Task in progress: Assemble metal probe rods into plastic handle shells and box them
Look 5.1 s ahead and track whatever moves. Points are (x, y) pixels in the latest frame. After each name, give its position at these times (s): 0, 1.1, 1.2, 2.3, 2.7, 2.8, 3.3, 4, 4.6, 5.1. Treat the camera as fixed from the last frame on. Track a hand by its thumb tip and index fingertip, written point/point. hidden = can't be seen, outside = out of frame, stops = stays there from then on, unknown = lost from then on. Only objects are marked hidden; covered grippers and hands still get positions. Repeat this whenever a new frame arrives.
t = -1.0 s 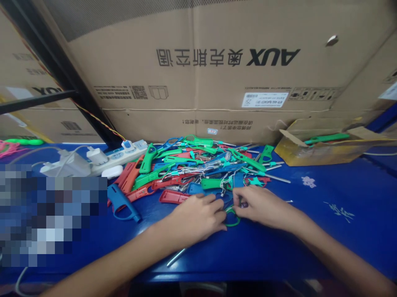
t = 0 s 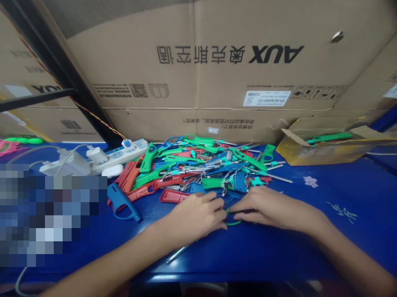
green plastic handle shell: (234, 219) (231, 213) (231, 213) (234, 209) (231, 210) (231, 211) (233, 209) (232, 209) (234, 211) (233, 213)
metal probe rod with teal collar: (182, 250) (216, 207) (216, 208) (218, 205) (218, 205) (217, 205) (214, 205) (216, 205) stops
left hand: (227, 228)/(219, 220) (216, 211)/(212, 211) (216, 210)/(211, 211) (217, 210)/(215, 207) (214, 207)/(214, 209) (213, 207)/(214, 208) (215, 212)/(216, 204) (217, 212)/(215, 205) (216, 208)/(215, 207) (214, 208)/(211, 209)
right hand: (237, 218)/(233, 223) (234, 222)/(231, 219) (234, 222)/(232, 219) (236, 221)/(231, 209) (234, 221)/(232, 209) (234, 221)/(232, 209) (234, 221)/(233, 209) (234, 222)/(233, 209) (232, 210)/(227, 203) (231, 209)/(230, 207)

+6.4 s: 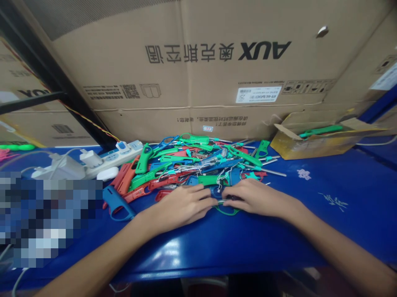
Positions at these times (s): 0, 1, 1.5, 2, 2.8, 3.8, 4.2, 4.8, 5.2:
metal probe rod with teal collar: (218, 202) (194, 229) (218, 202) (218, 203) (209, 204) (216, 203) (215, 205) stops
left hand: (211, 208)/(217, 204) (214, 216)/(217, 206) (211, 213)/(219, 208) (211, 211)/(216, 209) (212, 209)/(208, 207) (213, 208)/(211, 206) (212, 210)/(210, 210) (212, 212)/(210, 213) (212, 212)/(209, 213)
right hand: (226, 204)/(228, 204) (226, 205)/(227, 205) (226, 205)/(226, 204) (226, 206)/(227, 206) (226, 205)/(227, 206) (232, 200)/(233, 203) (232, 198)/(232, 200) (231, 204)/(234, 205) (235, 203)/(236, 206)

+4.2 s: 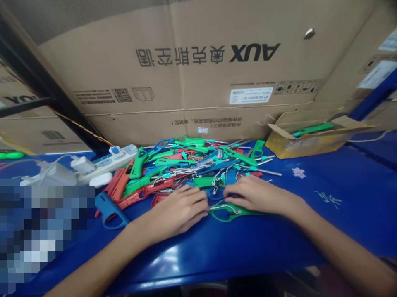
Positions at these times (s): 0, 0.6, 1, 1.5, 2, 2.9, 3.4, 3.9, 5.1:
metal probe rod with teal collar: (212, 208) (210, 210) (210, 210) (209, 212) (205, 211) (205, 213) (205, 213) hidden hidden
teal plastic trigger with wire: (223, 178) (223, 178) (223, 178) (223, 178) (223, 178) (225, 178) (224, 179) (223, 207) (214, 211)
left hand: (209, 213)/(207, 213) (208, 215)/(206, 216) (209, 215)/(206, 217) (210, 218)/(208, 217) (206, 213)/(211, 210) (210, 207)/(209, 201) (209, 206)/(210, 201) (214, 211)/(219, 197) (209, 212)/(206, 211)
right hand: (228, 200)/(229, 201) (227, 206)/(230, 207) (231, 204)/(232, 208) (229, 200)/(229, 203) (224, 194)/(224, 196) (226, 185)/(225, 172) (225, 183)/(227, 182) (222, 206)/(224, 211) (225, 211)/(242, 214)

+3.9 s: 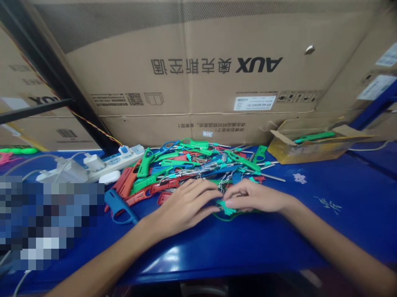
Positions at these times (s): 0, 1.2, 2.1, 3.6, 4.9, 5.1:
green plastic handle shell: (236, 212) (235, 213) (233, 213) (232, 213) (225, 215) (225, 214)
teal plastic trigger with wire: (226, 207) (218, 211) stops
left hand: (218, 210)/(223, 198) (213, 212)/(209, 211) (217, 210)/(210, 209) (220, 215)/(212, 208) (201, 219)/(197, 213) (201, 212)/(199, 209)
right hand: (226, 205)/(227, 211) (228, 212)/(245, 215) (228, 213)/(242, 216) (227, 214)/(240, 216) (229, 221)/(221, 219) (225, 217)/(214, 211)

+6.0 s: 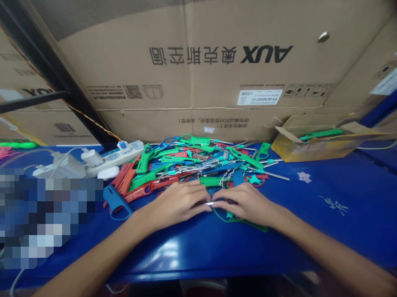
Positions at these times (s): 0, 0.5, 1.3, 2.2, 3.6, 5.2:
green plastic handle shell: (237, 219) (236, 216) (228, 213) (227, 212) (232, 215) (235, 215)
metal probe rod with teal collar: (208, 204) (209, 202) (207, 204) (207, 206) (206, 210) (182, 218)
left hand: (212, 209)/(209, 205) (211, 207)/(210, 203) (210, 209)/(209, 206) (209, 211)/(206, 210) (207, 213)/(204, 211) (196, 174)/(197, 161)
right hand: (215, 206)/(214, 204) (227, 230)/(223, 209) (229, 227)/(226, 226) (221, 221)/(210, 209) (225, 223)/(220, 210) (300, 165)/(313, 173)

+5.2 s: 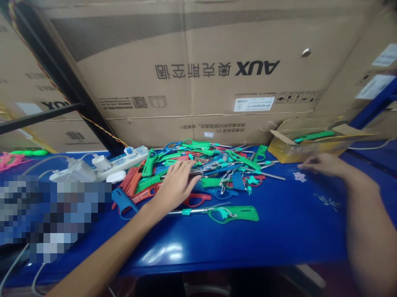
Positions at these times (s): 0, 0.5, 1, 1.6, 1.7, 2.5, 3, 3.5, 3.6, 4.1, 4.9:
left hand: (198, 175)/(198, 163) (190, 172)/(189, 171) (188, 174)/(189, 173) (193, 177)/(191, 178) (192, 178)/(193, 177) (193, 175)/(194, 170) (212, 191)/(214, 186) (210, 187)/(214, 183) stops
right hand: (296, 166)/(309, 173) (300, 168)/(316, 167) (295, 171)/(308, 176) (297, 170)/(302, 177) (296, 168)/(302, 175) (233, 161)/(231, 160) (216, 175)/(217, 177) (218, 180)/(217, 183) (218, 180)/(218, 184) (217, 179)/(217, 183) (216, 177)/(217, 183)

